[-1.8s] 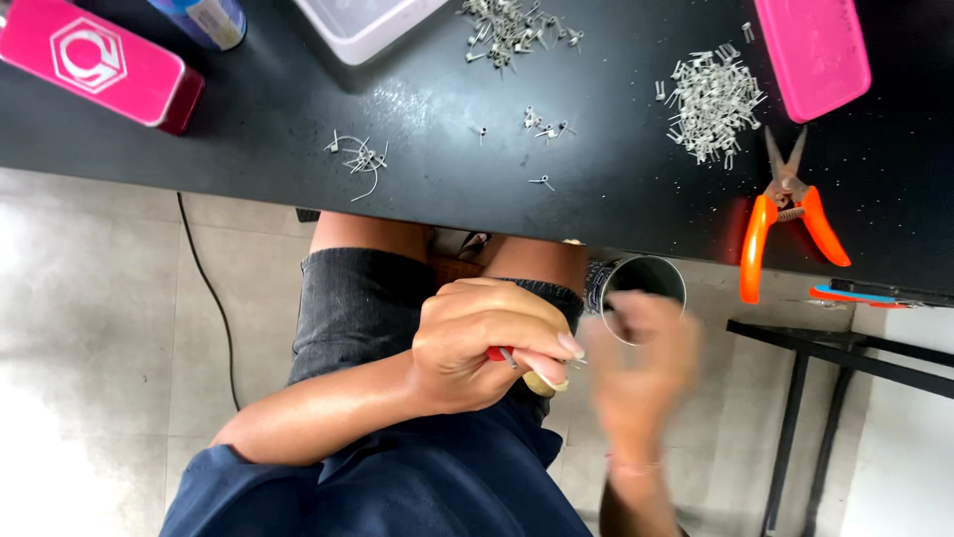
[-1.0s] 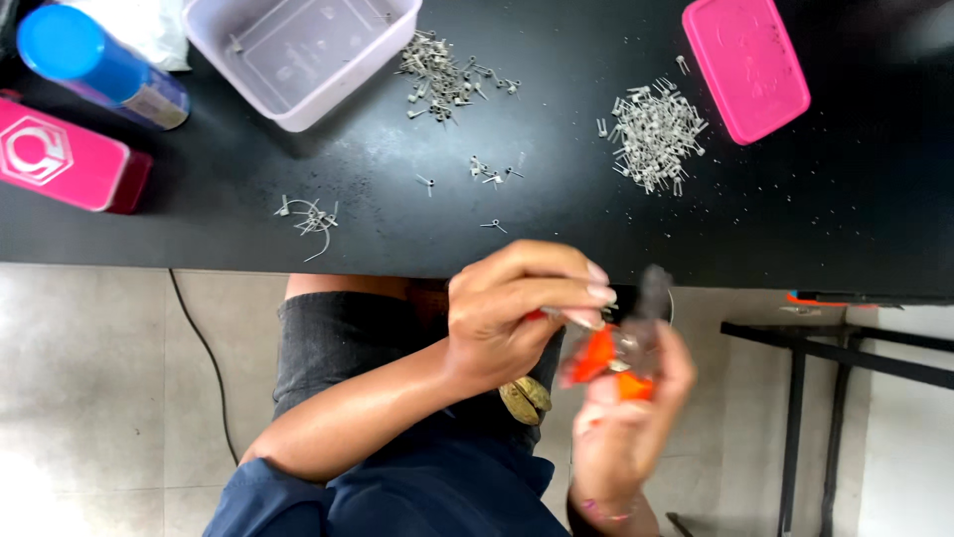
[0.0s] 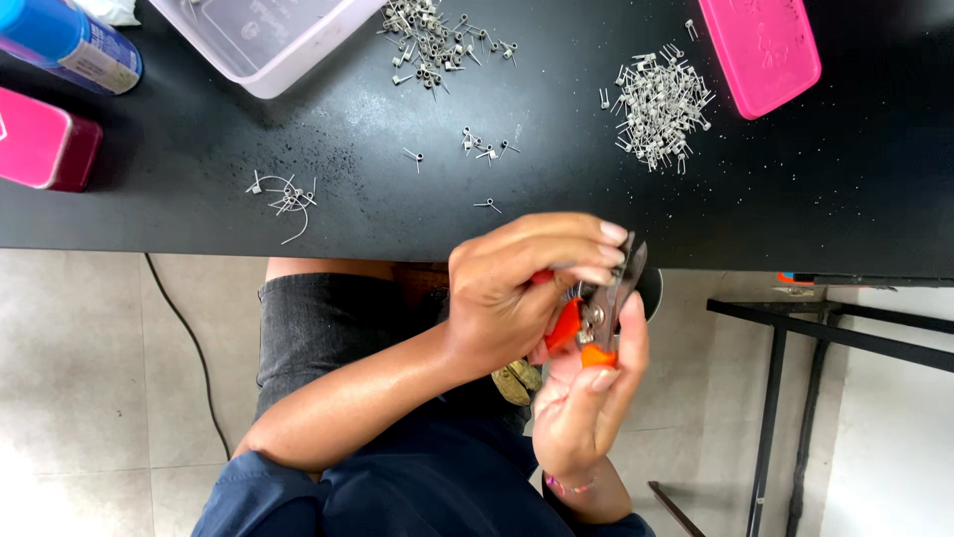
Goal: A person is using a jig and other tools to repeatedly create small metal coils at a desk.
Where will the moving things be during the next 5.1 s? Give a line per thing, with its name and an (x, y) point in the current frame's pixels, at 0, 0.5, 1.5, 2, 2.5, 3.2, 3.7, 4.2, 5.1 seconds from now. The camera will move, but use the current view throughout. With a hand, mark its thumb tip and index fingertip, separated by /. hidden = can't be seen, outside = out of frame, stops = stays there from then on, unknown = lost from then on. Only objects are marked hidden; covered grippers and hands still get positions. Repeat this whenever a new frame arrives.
orange-handled snips: (599, 316) (618, 307) (574, 339) (584, 333) (730, 248) (749, 210) stops
red and black coiling jig rod: (544, 276) (494, 270) (520, 306) (527, 289) (481, 247) (442, 352) (414, 316) (418, 308) (418, 303)
small metal coil: (619, 272) (561, 251) (594, 286) (599, 275) (553, 253) (500, 227) (500, 227) (500, 227) hidden
left hand: (590, 244)/(612, 264) (550, 255)/(551, 249) (554, 266)/(576, 281) (553, 254)/(584, 269) (457, 239)/(493, 245) (478, 317)/(499, 307) (428, 310)/(443, 299) (440, 305)/(443, 295) (438, 303)/(443, 297)
right hand: (610, 367)/(628, 299) (630, 354)/(662, 288) (582, 389)/(608, 321) (601, 374)/(618, 302) (713, 271)/(787, 228) (529, 263)/(516, 246) (518, 236)/(509, 213) (514, 237)/(505, 220) (585, 301)/(586, 289)

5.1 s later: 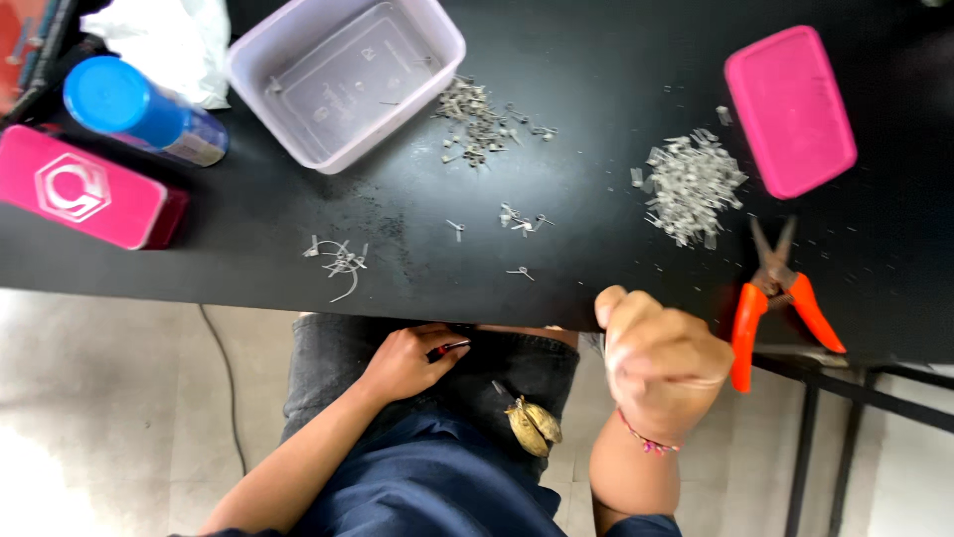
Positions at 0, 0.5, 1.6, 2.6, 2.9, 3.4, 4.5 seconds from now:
red and black coiling jig rod: (444, 348) (443, 348) (442, 361) (483, 479) (489, 462) (533, 399) (540, 412)
yellow-handled pliers: (528, 422) (528, 422) (528, 422) (528, 422) (528, 422) (518, 422) (573, 455)
small metal coil: (522, 270) (522, 270) (516, 267) (569, 454) (553, 453) (535, 392) (545, 402)
left hand: (463, 349)/(468, 342) (462, 348)/(467, 343) (466, 362)/(472, 354) (502, 488)/(508, 481) (518, 475)/(521, 451) (518, 400)/(517, 415) (519, 418)/(527, 415)
right hand: (610, 380)/(611, 366) (601, 456)/(610, 450) (526, 273)/(518, 269) (570, 462)/(563, 454) (566, 464)/(554, 447) (507, 429)/(516, 401) (565, 479)/(588, 474)

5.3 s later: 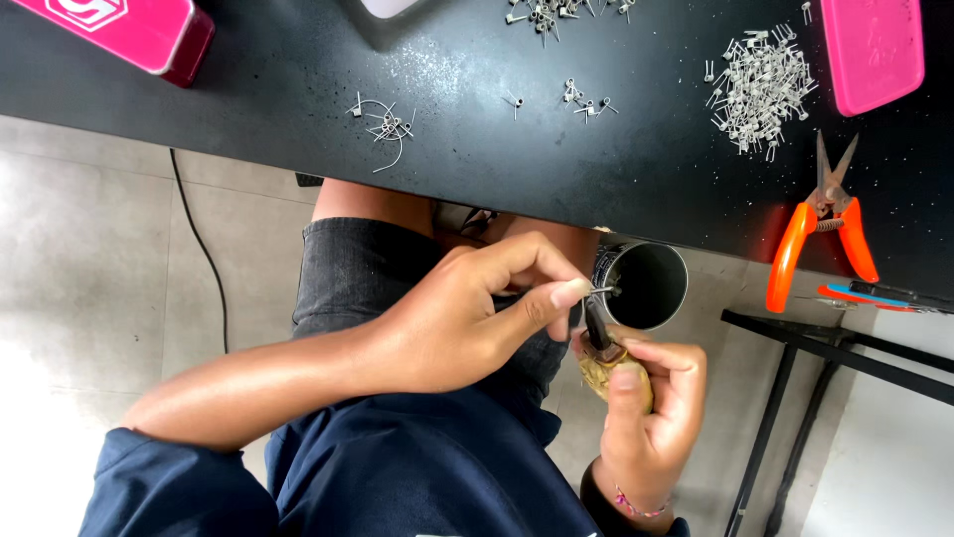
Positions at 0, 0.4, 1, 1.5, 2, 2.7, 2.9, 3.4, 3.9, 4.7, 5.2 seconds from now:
red and black coiling jig rod: (599, 291) (600, 287) (605, 286) (588, 273) (577, 288) (589, 267) (610, 279) (613, 286) (615, 292) (605, 279) (598, 278)
small metal coil: (589, 292) (589, 293) (594, 294) (578, 280) (567, 296) (576, 273) (596, 284) (602, 293) (605, 298) (601, 284) (598, 281)
left hand: (576, 293)/(571, 308) (572, 300)/(584, 294) (574, 300)/(581, 307) (559, 277)/(562, 289) (553, 294)/(551, 301) (561, 268)/(574, 275) (581, 285)/(590, 290) (586, 293)/(591, 298) (587, 294)/(602, 300) (594, 285)/(597, 258) (572, 280)/(585, 268)
right hand: (627, 373)/(631, 357) (606, 369)/(626, 363) (613, 371)/(632, 362) (599, 388)/(632, 371) (447, 502)/(443, 478) (608, 361)/(614, 339) (616, 353)/(623, 341) (618, 372)/(638, 363) (609, 378)/(644, 370) (605, 375)/(633, 377) (608, 375)/(634, 378)

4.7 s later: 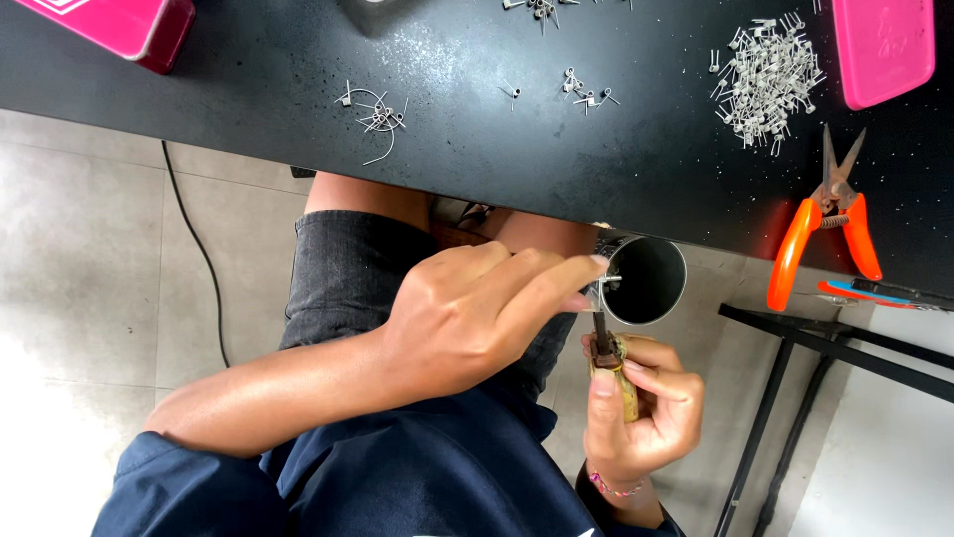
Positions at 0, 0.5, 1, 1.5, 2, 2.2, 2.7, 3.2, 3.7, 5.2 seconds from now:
red and black coiling jig rod: (605, 279) (597, 277) (590, 311) (590, 307) (543, 310) (547, 293) (608, 294) (598, 289) (614, 297) (611, 318)
yellow-handled pliers: (607, 358) (613, 358) (615, 356) (612, 356) (613, 355) (609, 353) (612, 349) (609, 348) (615, 361) (618, 388)
small metal coil: (601, 283) (597, 280) (596, 312) (595, 309) (601, 304) (599, 294) (603, 297) (596, 292) (609, 300) (610, 319)
left hand: (593, 285)/(597, 257) (570, 279)/(585, 266) (570, 314)/(581, 274) (576, 319)/(588, 301) (578, 312)/(593, 288) (572, 307)/(593, 284) (584, 310)/(586, 279) (573, 282)/(597, 300) (588, 302)/(606, 288) (586, 322)/(599, 322)
right hand: (603, 375)/(632, 377) (607, 375)/(634, 378) (613, 378)/(640, 370) (610, 374)/(639, 370) (613, 375)/(640, 366) (607, 372)/(635, 367) (613, 369)/(638, 365) (610, 366)/(635, 363) (614, 376)/(641, 374) (635, 409)/(650, 399)

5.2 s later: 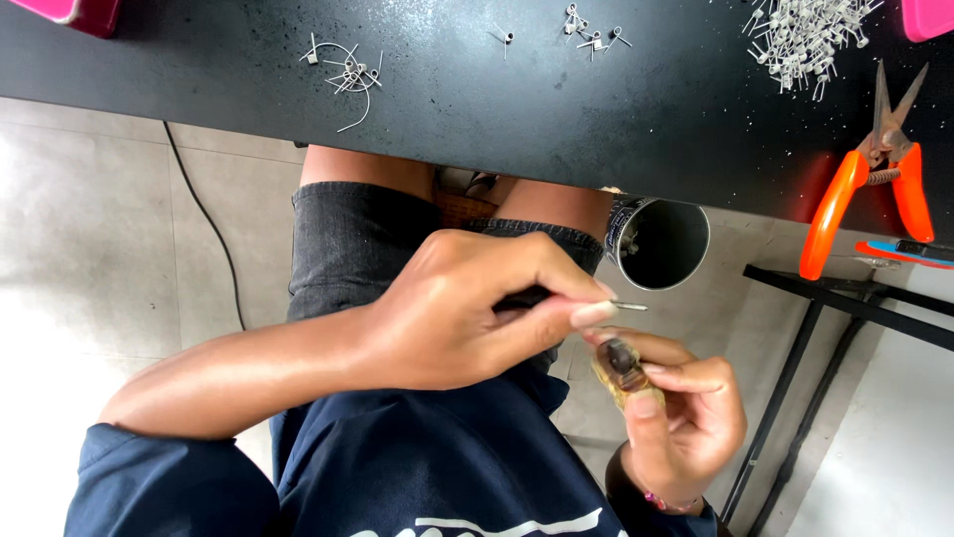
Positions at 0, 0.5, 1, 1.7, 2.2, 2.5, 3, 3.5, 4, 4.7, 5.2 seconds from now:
red and black coiling jig rod: (614, 304) (595, 400) (581, 403) (576, 400) (570, 422) (527, 344) (547, 314) (541, 312) (555, 311) (527, 345) (502, 409)
yellow-handled pliers: (626, 373) (654, 422) (644, 431) (642, 404) (608, 382) (606, 403) (599, 383) (593, 376) (607, 376) (619, 400) (602, 515)
small metal coil: (613, 306) (584, 401) (577, 395) hidden hidden hidden hidden hidden hidden hidden hidden
left hand: (586, 310)/(601, 309) (573, 390)/(586, 385) (559, 374)/(564, 380) (557, 378)/(570, 385) (561, 402)/(557, 403) (580, 368)/(569, 376) (594, 327)/(583, 335) (598, 315)/(590, 328) (604, 318)/(591, 324) (585, 364)/(585, 366) (525, 485)/(538, 441)
right hand: (643, 396)/(661, 384) (646, 444)/(666, 410) (616, 439)/(634, 416) (633, 425)/(653, 401) (629, 403)/(645, 386) (625, 425)/(646, 406) (622, 408)/(653, 401) (612, 406)/(642, 395) (628, 403)/(658, 394) (645, 420)/(661, 397) (577, 518)/(642, 514)

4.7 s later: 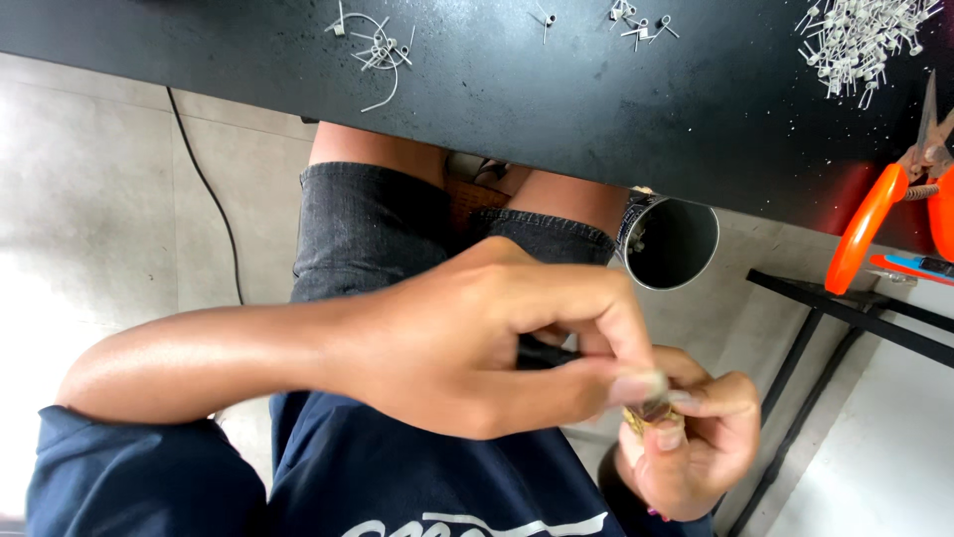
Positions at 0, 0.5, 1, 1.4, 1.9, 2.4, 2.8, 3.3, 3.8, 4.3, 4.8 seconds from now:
orange-handled snips: (920, 175) (920, 175) (920, 175) (920, 175) (920, 175) (920, 175) (920, 175) (920, 175) (920, 175) outside (704, 290)
red and black coiling jig rod: (566, 357) (529, 418) (541, 377) (555, 388) (562, 399) (557, 390) (546, 382) (531, 366) (555, 326) (635, 265) (687, 237)
yellow-handled pliers: (650, 415) (640, 500) (643, 509) (669, 496) (662, 487) (658, 452) (640, 445) (611, 324) (568, 328) stops
left hand: (631, 382)/(629, 382) (552, 500)/(565, 454) (536, 496)/(571, 424) (587, 455)/(603, 431) (575, 449)/(611, 445) (581, 445)/(616, 433) (571, 428)/(590, 426) (588, 418)/(612, 401) (645, 337)/(649, 344) (721, 246)/(747, 271) (760, 216)/(789, 237)
right hand: (666, 432)/(681, 409) (595, 532)/(668, 535) (591, 462)/(654, 513) (618, 471)/(669, 493) (598, 466)/(659, 470) (607, 450)/(651, 438) (570, 433)/(637, 431) (568, 327)/(602, 294) (915, 260)/(929, 249) (922, 279)/outside (694, 349)/(747, 288)

